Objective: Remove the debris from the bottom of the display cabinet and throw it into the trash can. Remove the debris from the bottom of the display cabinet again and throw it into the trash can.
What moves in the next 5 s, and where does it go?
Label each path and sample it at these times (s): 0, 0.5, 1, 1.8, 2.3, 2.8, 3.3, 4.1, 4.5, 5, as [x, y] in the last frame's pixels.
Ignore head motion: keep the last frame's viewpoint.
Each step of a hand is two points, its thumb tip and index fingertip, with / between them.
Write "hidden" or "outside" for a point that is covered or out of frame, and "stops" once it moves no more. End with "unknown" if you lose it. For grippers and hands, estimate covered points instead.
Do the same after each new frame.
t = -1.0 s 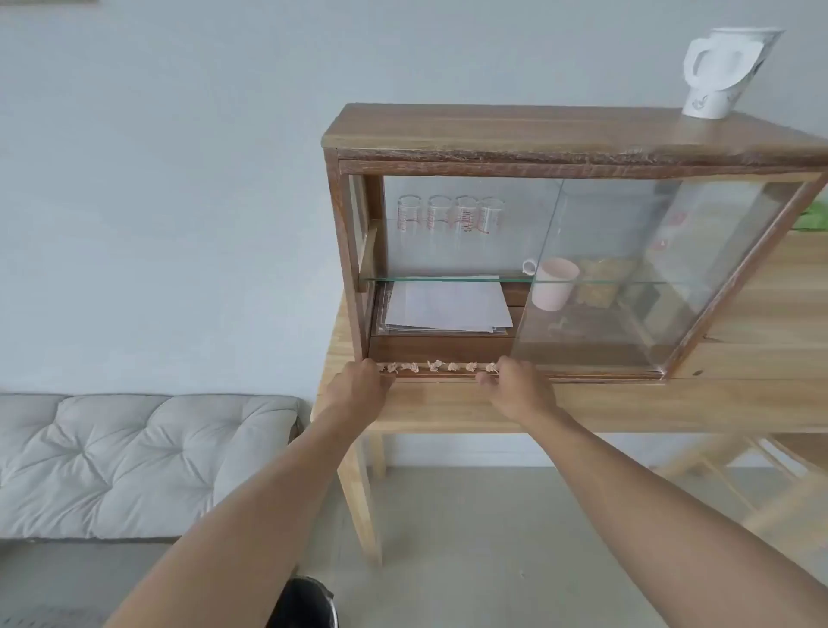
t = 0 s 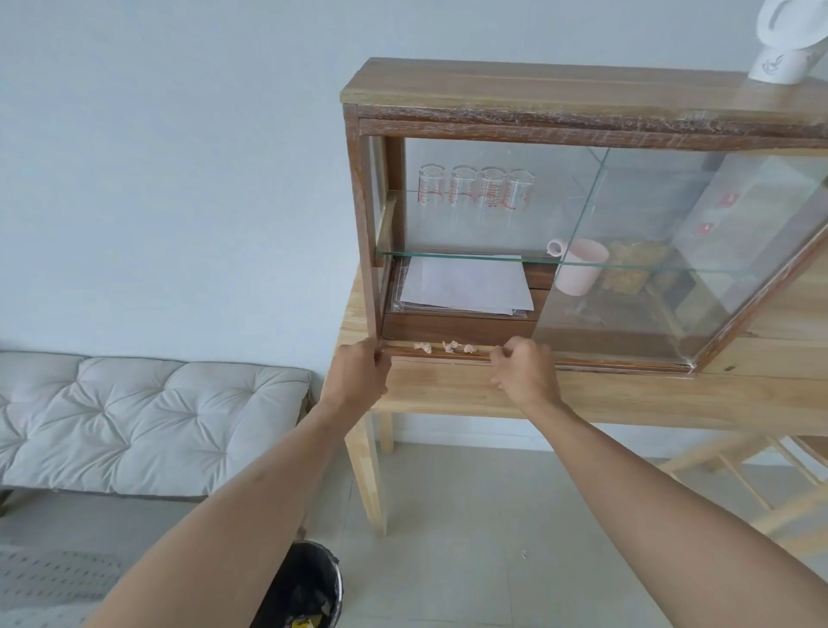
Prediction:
small pale debris scraps: [382, 355] hidden hidden [246, 600] hidden hidden hidden hidden hidden hidden
pale crumpled debris scraps: [497, 352] [427, 391] [284, 487] [256, 581] hidden hidden hidden hidden hidden hidden
small pale debris scrap: [423, 347] [423, 347] [423, 347] [423, 347] [423, 347] [423, 347] [423, 347] [424, 345] [427, 348] [340, 418]
pale crumpled debris bits: [459, 347] [459, 347] [459, 347] [459, 347] [459, 347] [459, 347] [459, 347] [444, 347] [450, 347] [404, 371]
left hand: [378, 352]/[377, 369] [262, 416]/[264, 437] [200, 519]/[205, 536] [225, 613]/[219, 606] [199, 543]/[190, 529] [268, 399]/[258, 374] [402, 346]/[393, 323] [411, 341]/[415, 346] [405, 345]/[420, 342] [340, 376]/[349, 381]
right hand: [501, 350]/[503, 371] [439, 386]/[433, 403] [290, 474]/[293, 492] [273, 569]/[273, 559] [266, 510]/[270, 498] [355, 395]/[352, 384] [489, 359]/[487, 352] [443, 340]/[458, 341] [466, 345]/[459, 348] [409, 374]/[406, 379]

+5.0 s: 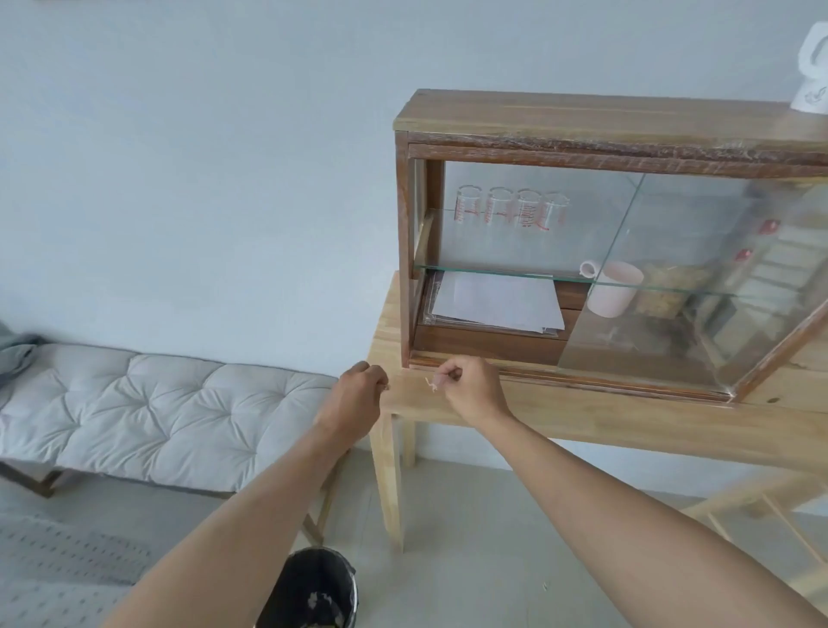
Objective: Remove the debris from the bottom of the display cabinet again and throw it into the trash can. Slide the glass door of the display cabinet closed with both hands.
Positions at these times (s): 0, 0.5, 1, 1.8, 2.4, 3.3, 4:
small pale debris scrap: [370, 422] [276, 488] [257, 599] hidden hidden hidden hidden
pale crumpled debris bits: [433, 381] [327, 470] [299, 562] hidden hidden hidden hidden
sliding glass cabinet door: [699, 285] [699, 285] [699, 285] [699, 285] [699, 285] [689, 290] [531, 278]
left hand: [373, 381]/[380, 386] [257, 491]/[270, 489] [246, 607]/[260, 599] [243, 564]/[239, 549] [304, 394]/[297, 368] [434, 323]/[406, 275] [431, 328]/[414, 280]
right hand: [439, 383]/[436, 388] [329, 467]/[326, 472] [297, 554]/[296, 556] [293, 527]/[291, 519] [400, 401]/[392, 394] [606, 343]/[707, 285] [537, 347]/[554, 283]

